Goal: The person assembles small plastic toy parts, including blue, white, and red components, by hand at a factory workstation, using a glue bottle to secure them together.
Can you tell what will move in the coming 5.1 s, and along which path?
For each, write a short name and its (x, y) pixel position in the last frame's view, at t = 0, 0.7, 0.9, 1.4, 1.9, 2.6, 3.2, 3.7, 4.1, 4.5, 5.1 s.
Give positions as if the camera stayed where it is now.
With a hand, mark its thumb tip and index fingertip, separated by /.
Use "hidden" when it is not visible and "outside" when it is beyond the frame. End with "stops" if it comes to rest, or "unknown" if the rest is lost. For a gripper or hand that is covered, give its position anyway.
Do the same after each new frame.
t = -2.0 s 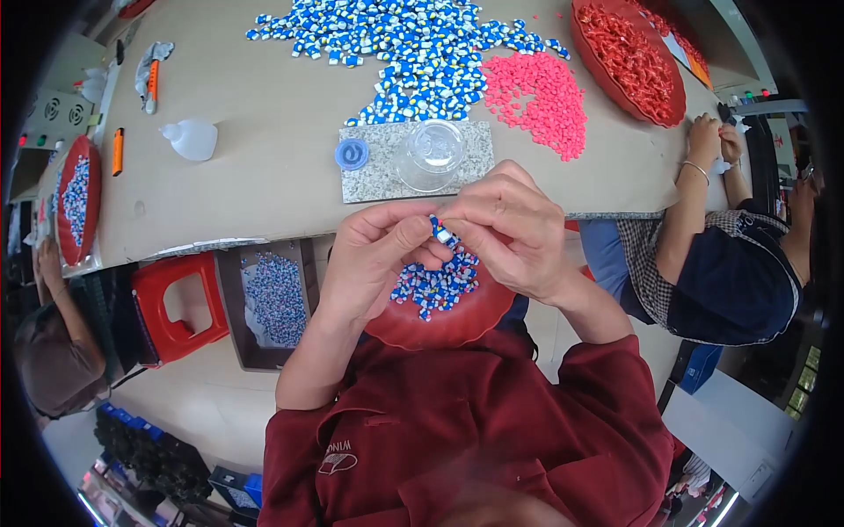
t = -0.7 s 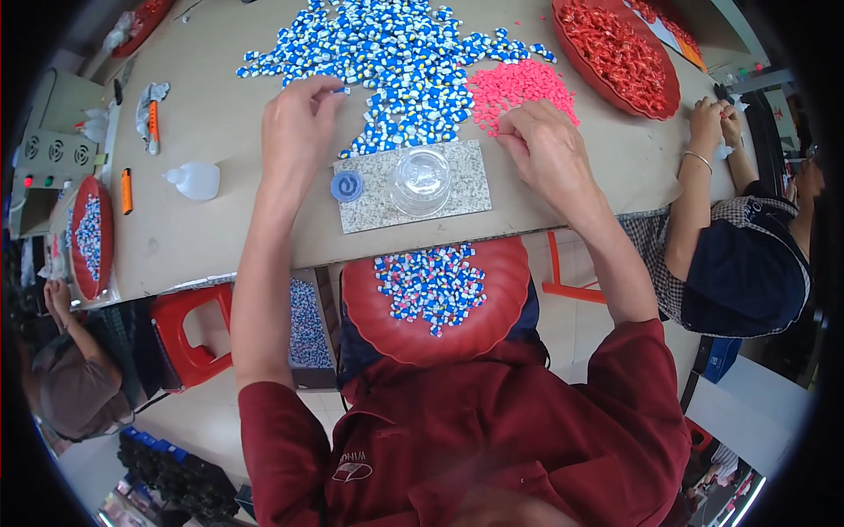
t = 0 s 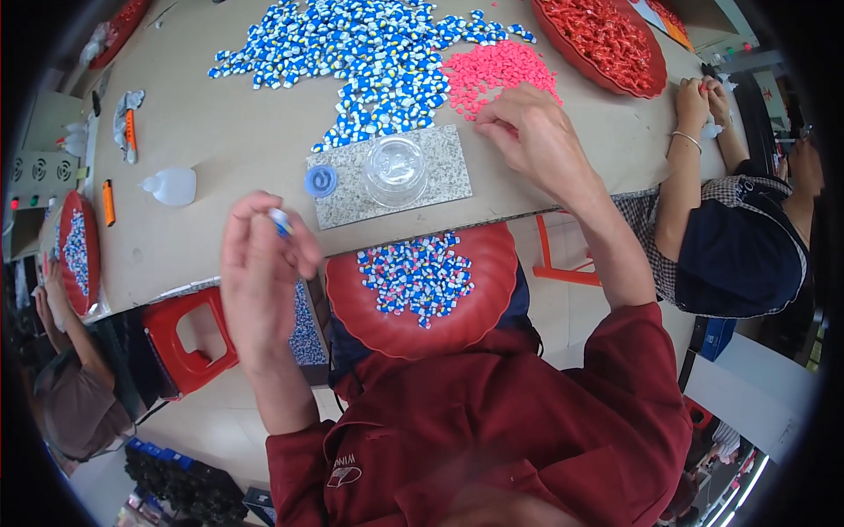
blue and white toy part: (281, 223) (345, 231) (368, 233) (412, 240) (421, 240) (415, 272) hidden hidden hidden hidden hidden
blue and white toy part: hidden hidden hidden hidden hidden hidden hidden hidden hidden (300, 83) (339, 224)
left hand: (261, 216)/(276, 193) (433, 248)/(436, 231) (428, 248)/(433, 224) (396, 242)/(408, 214) (395, 238)/(415, 214) (416, 280)/(412, 265) (300, 95)/(296, 85) (326, 77)/(317, 61) (322, 77)/(314, 65) (293, 90)/(287, 88) (333, 227)/(341, 190)
right hand: (490, 128)/(491, 126) (457, 238)/(450, 229) (457, 222)/(449, 212) (441, 184)/(435, 168) (441, 231)/(429, 222) (486, 169)/(480, 157) (477, 116)/(478, 113) (474, 129)/(474, 121) (472, 131)/(470, 125) (481, 125)/(482, 118) (467, 183)/(464, 176)

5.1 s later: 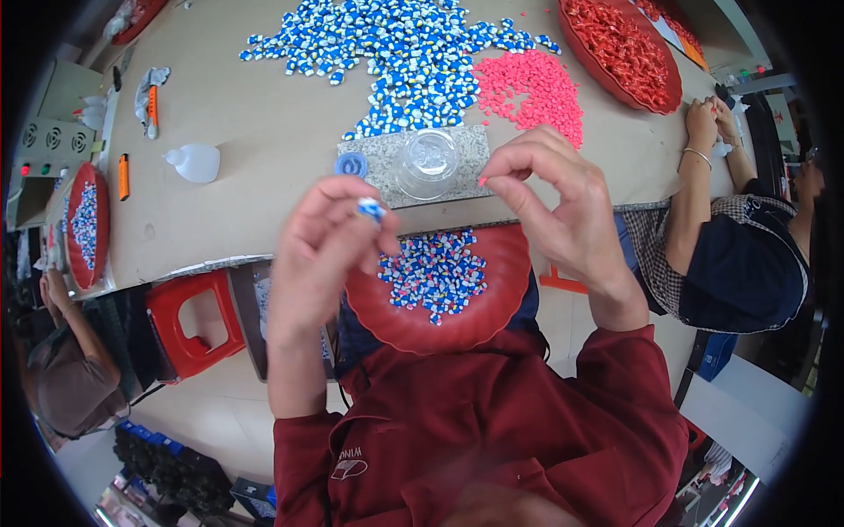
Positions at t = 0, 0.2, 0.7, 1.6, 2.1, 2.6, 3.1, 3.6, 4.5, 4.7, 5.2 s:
white plastic glue bottle: (195, 162) (195, 162) (195, 162) (195, 162) (195, 162) (195, 162) (195, 162) (195, 162) (195, 162) (195, 162) (236, 164)
blue and white toy part: (372, 209) (432, 225) (432, 224) (432, 223) (437, 226) (440, 235) (445, 241) (446, 244) hidden hidden hidden
tiny pink plastic piece: (483, 180) (456, 207) hidden hidden (458, 211) (452, 235) hidden hidden hidden hidden hidden
left hand: (366, 212)/(376, 176) (439, 236)/(446, 208) (436, 219)/(452, 200) (416, 229)/(435, 205) (420, 233)/(436, 204) (428, 245)/(440, 206) (441, 255)/(443, 215) (437, 244)/(433, 237) (416, 277)/(412, 263) (292, 235)/(274, 232) (241, 175)/(215, 156)
right hand: (498, 181)/(496, 174) (474, 209)/(472, 198) (460, 218)/(460, 203) (478, 183)/(466, 160) (476, 215)/(466, 203) (466, 238)/(464, 227) (463, 243)/(461, 234) (461, 245)/(464, 237) (489, 233)/(485, 222) (516, 195)/(513, 185) (524, 181)/(521, 173)

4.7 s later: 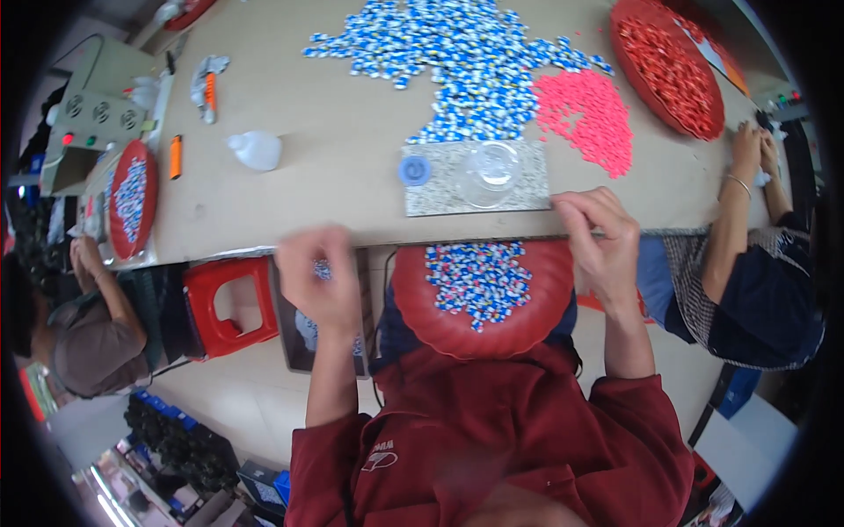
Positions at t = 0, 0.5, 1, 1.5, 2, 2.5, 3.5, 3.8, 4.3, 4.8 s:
white plastic glue bottle: (257, 150) (298, 155) (455, 182) (458, 165) (287, 160) (243, 161) (256, 156) stops
tiny pink plastic piece: hidden hidden hidden hidden hidden hidden (545, 225) (535, 232) (519, 243) hidden
left hand: (345, 230)/(327, 226) (298, 168)/(272, 148) (407, 200)/(407, 156) (411, 188)/(412, 137) (293, 168)/(270, 149) (246, 167)/(216, 164) (467, 257)/(476, 236) (511, 254)/(520, 239) (503, 244)/(518, 234) (490, 252)/(503, 222)
right hand: (564, 209)/(561, 199) (572, 196)/(569, 188) (586, 198)/(582, 189) (590, 199)/(587, 190) (580, 179)/(579, 169) (537, 141)/(534, 133) (554, 225)/(556, 217) (536, 254)/(535, 240) (530, 253)/(534, 238) (539, 184)/(533, 164)

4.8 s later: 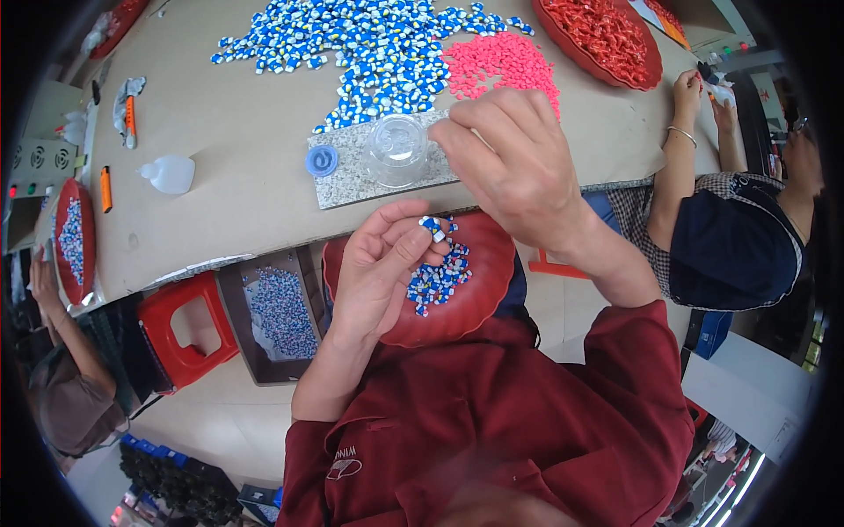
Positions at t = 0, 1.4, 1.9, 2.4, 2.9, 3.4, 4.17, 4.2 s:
blue and white toy part: (433, 229) (432, 252) hidden hidden hidden hidden hidden hidden
blue and white toy part: hidden hidden hidden (303, 77) hidden hidden (425, 219) (426, 219)
left hand: (416, 232)/(427, 200) (430, 260)/(428, 239) (318, 109)/(320, 102) (304, 89)/(302, 73) (430, 237)/(431, 215) (429, 227)/(428, 201) (414, 230)/(418, 193) (415, 230)/(419, 194)
right hand: (458, 154)/(446, 133) (487, 182)/(476, 167) (464, 98)/(463, 92) (494, 115)/(493, 107) (455, 217)/(449, 204) (456, 201)/(453, 184) (452, 215)/(440, 201) (452, 216)/(441, 202)

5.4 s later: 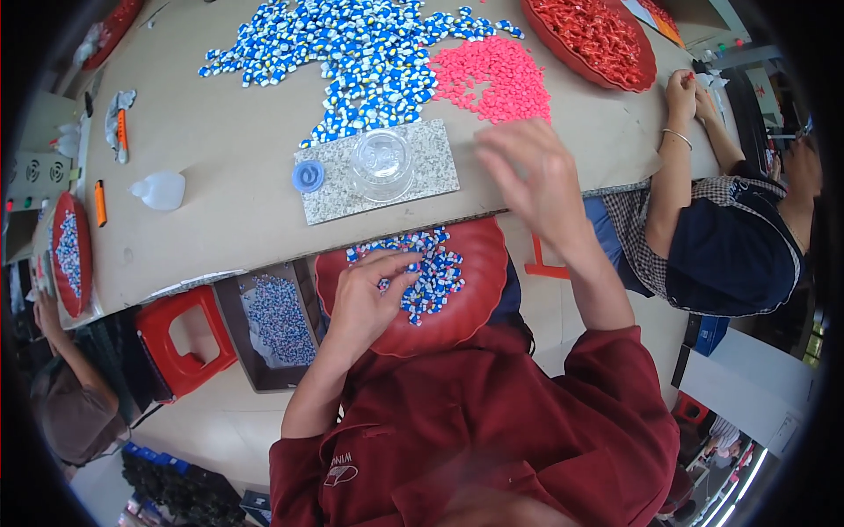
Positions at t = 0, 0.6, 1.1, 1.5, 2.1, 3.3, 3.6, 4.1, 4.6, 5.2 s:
blue and white toy part: hidden hidden (280, 90) (328, 259) (402, 256) (418, 241) (414, 238) (414, 269) hidden hidden
tiny pink plastic piece: hidden hidden hidden (456, 140) (510, 132) hidden hidden hidden hidden hidden
left hand: (412, 275)/(414, 255) (298, 89)/(305, 81) (284, 105)/(278, 87) (330, 271)/(325, 232) (390, 266)/(395, 228) (404, 248)/(406, 216) (412, 251)/(408, 222) (408, 279)/(409, 255) (410, 307)/(408, 281) (279, 79)/(273, 70)
right hand: (483, 162)/(479, 146) (473, 106)/(473, 101) (479, 120)/(481, 112) (471, 148)/(473, 137) (523, 138)/(528, 127) (445, 239)/(440, 228) (446, 261)/(437, 232) (443, 289)/(430, 270) (472, 117)/(474, 116) (459, 116)/(460, 110)

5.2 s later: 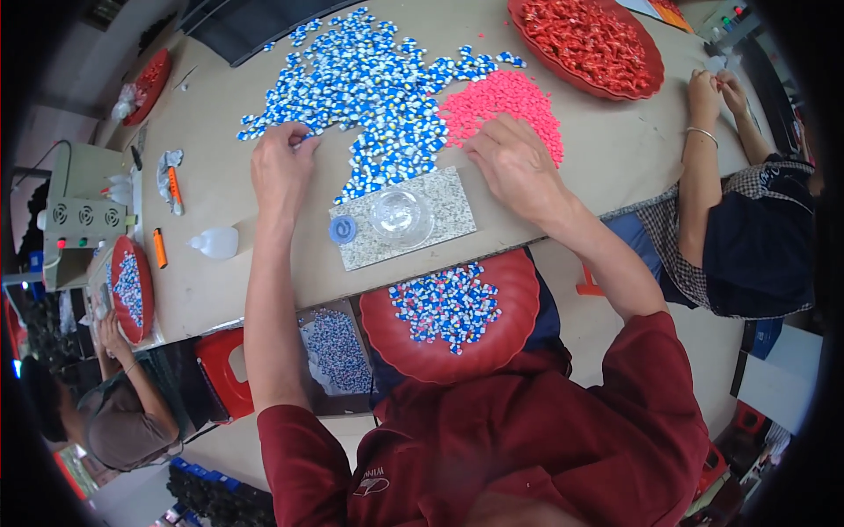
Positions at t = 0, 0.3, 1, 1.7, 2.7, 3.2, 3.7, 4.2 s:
blue and white toy part: (313, 133) (280, 165) (350, 214) (438, 275) (430, 274) (447, 297) hidden hidden
tiny pink plastic piece: hidden hidden (439, 275) (421, 202) hidden hidden hidden hidden
left hand: (309, 139)/(302, 131) (276, 166)/(278, 156) (431, 285)/(436, 268) (425, 279)/(429, 254) (416, 277)/(423, 250) (449, 304)/(446, 288) (340, 256)/(338, 240) (291, 146)/(281, 139)
right hand: (474, 155)/(475, 149) (487, 160)/(489, 157) (449, 280)/(446, 271) (442, 205)/(428, 199) (451, 274)/(435, 263) (494, 232)/(488, 220) (465, 141)/(468, 136) (494, 174)/(491, 163)

